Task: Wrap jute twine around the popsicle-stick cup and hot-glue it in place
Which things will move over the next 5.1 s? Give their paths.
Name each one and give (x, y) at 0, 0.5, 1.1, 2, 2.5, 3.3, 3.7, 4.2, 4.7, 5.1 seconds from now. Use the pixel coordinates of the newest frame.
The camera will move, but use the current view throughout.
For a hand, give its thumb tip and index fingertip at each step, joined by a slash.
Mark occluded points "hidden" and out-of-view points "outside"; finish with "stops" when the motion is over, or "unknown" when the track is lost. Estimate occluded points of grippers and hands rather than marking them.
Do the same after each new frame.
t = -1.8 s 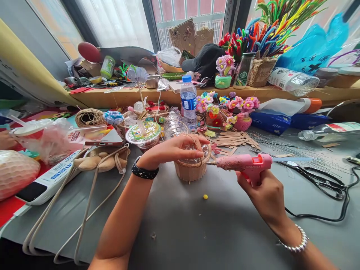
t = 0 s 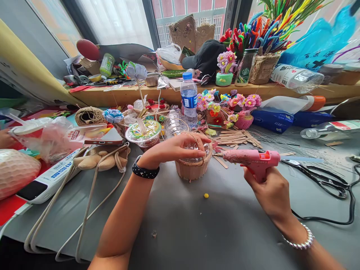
pink hot glue gun: (257, 160) (257, 159) (255, 155) (274, 176) (267, 177) stops
jute twine strand: (203, 145) (204, 145) (204, 145) (208, 142) (203, 144) (217, 149) (217, 149) (218, 153) stops
left hand: (207, 155)/(202, 159) (207, 154)/(203, 159) (208, 154)/(204, 158) (199, 179)/(203, 134) (200, 175)/(202, 132) (208, 176)/(204, 132) (207, 173)/(200, 132) (205, 178)/(205, 136) (198, 183)/(207, 140) (196, 186)/(209, 142)
right hand: (248, 169)/(258, 179) (247, 168)/(256, 175) (243, 163)/(253, 169) (268, 185)/(284, 185) (200, 151)/(208, 145) (226, 149)/(234, 155) (227, 149)/(233, 154) (227, 151)/(232, 153) (229, 156)/(231, 152) (224, 156)/(229, 150)

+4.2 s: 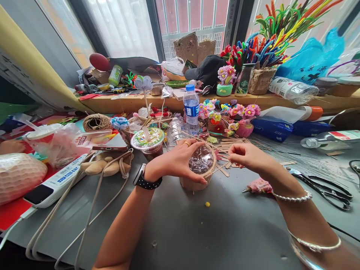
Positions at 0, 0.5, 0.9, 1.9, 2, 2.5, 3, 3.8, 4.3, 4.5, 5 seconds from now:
popsicle-stick cup: (197, 167) (198, 169) (198, 171) (198, 172) (199, 172) (202, 172) (202, 173) (200, 174) (198, 175) stops
jute twine strand: (219, 161) (219, 163) (219, 162) (215, 155) (215, 155) (218, 155) (217, 156) (215, 158) (216, 161) (216, 161) (217, 156)
left hand: (207, 186)/(206, 144) (200, 190)/(208, 148) (198, 193)/(210, 150) (198, 197)/(210, 150) (198, 196)/(209, 150) (218, 183)/(211, 150) (210, 189)/(216, 155) (213, 189)/(216, 159) (211, 188)/(215, 160) (211, 188)/(216, 160) (223, 183)/(220, 159)
right hand: (228, 159)/(233, 161) (230, 164)/(232, 160) (225, 164)/(229, 158) (216, 153)/(224, 149) (216, 153)/(224, 148) (219, 153)/(222, 147) (218, 159)/(217, 152) (216, 159)/(217, 161) (217, 162)/(224, 168) (217, 161)/(221, 165) (220, 154)/(223, 163)

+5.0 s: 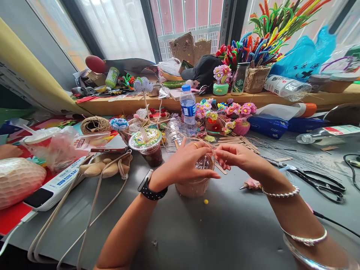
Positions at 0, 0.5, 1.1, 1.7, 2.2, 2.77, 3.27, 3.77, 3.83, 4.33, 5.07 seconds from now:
pink hot glue gun: (254, 184) (272, 183) (270, 174) (258, 179) (258, 179) (259, 178) (259, 175) (258, 172) (260, 171) (271, 177) (248, 183)
jute twine strand: (213, 154) (209, 151) (207, 153) (205, 153) (206, 152) (206, 152) (206, 153) (205, 153) (206, 153) (205, 153) (208, 159)
left hand: (219, 180)/(216, 157) (217, 166)/(214, 169) (212, 167)/(209, 170) (210, 167)/(207, 169) (211, 166)/(207, 169) (210, 166)/(207, 169) (211, 166)/(207, 169) (211, 166)/(209, 170) (211, 166)/(209, 169) (212, 164)/(213, 167) (206, 188)/(210, 154)
right hand: (215, 152)/(219, 161) (276, 186)/(280, 187) (264, 180)/(275, 190) (246, 187)/(255, 196) (245, 187)/(248, 189) (248, 187)/(244, 181) (250, 185)/(248, 184) (247, 179)/(249, 180) (246, 176)/(252, 181) (266, 182)/(269, 190) (260, 163)/(268, 171)

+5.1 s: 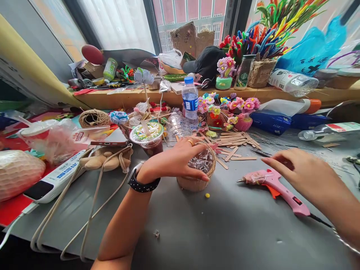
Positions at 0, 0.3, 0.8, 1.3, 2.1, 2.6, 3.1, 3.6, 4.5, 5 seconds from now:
left hand: (210, 181)/(213, 149) (212, 185)/(211, 148) (209, 182)/(209, 148) (208, 183)/(211, 148) (206, 184)/(211, 149) (204, 185)/(211, 148) (203, 184)/(211, 149) (196, 196)/(218, 156) (209, 192)/(219, 149) (213, 184)/(205, 144)
right hand: (263, 158)/(271, 166) (206, 153)/(213, 153) (220, 156)/(227, 162) (218, 155)/(223, 160) (216, 152)/(221, 157) (219, 153)/(223, 158) (223, 149)/(224, 149) (218, 153)/(224, 159) (213, 150)/(218, 157) (218, 147)/(221, 155)

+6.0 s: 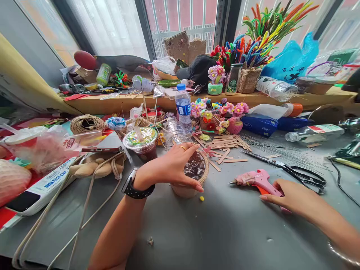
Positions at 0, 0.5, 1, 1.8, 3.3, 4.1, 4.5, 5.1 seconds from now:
pink hot glue gun: (260, 181) (260, 173) (260, 182) (256, 182) (260, 179) stops
popsicle-stick cup: (190, 173) (193, 177) (193, 178) (193, 178) (193, 176) (193, 176) (193, 177) (193, 179)
jute twine strand: (204, 156) (200, 160) (200, 162) (200, 162) (200, 161) (200, 162) (200, 162) (197, 166)
left hand: (203, 192)/(200, 148) (198, 200)/(211, 148) (198, 199)/(210, 152) (200, 200)/(212, 152) (198, 199)/(214, 154) (198, 198)/(213, 153) (198, 198)/(212, 156) (192, 204)/(212, 156)
right hand: (263, 196)/(278, 199) (257, 180)/(265, 183) (249, 187)/(263, 194) (249, 188)/(255, 192) (253, 186)/(266, 201) (257, 185)/(270, 200) stops

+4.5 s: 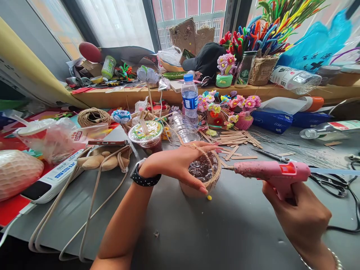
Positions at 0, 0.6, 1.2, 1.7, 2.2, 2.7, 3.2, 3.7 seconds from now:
pink hot glue gun: (278, 174) (279, 176) (278, 174) (275, 172) (278, 163) (278, 174) (285, 172) hidden
jute twine strand: (209, 158) (205, 162) (205, 162) (205, 162) (205, 163) (203, 165) (201, 161) (201, 161)
left hand: (206, 196)/(222, 151) (200, 201)/(221, 152) (199, 201)/(222, 152) (199, 199)/(223, 151) (201, 204)/(223, 149) (202, 205)/(212, 148) (203, 205)/(212, 150) (203, 206)/(213, 146)
right hand: (269, 183)/(283, 198) (271, 185)/(285, 201) (269, 184)/(283, 199) (267, 183)/(279, 195) (268, 174)/(284, 185) (273, 173)/(286, 176) (197, 139)/(201, 140) (207, 117)/(208, 122)

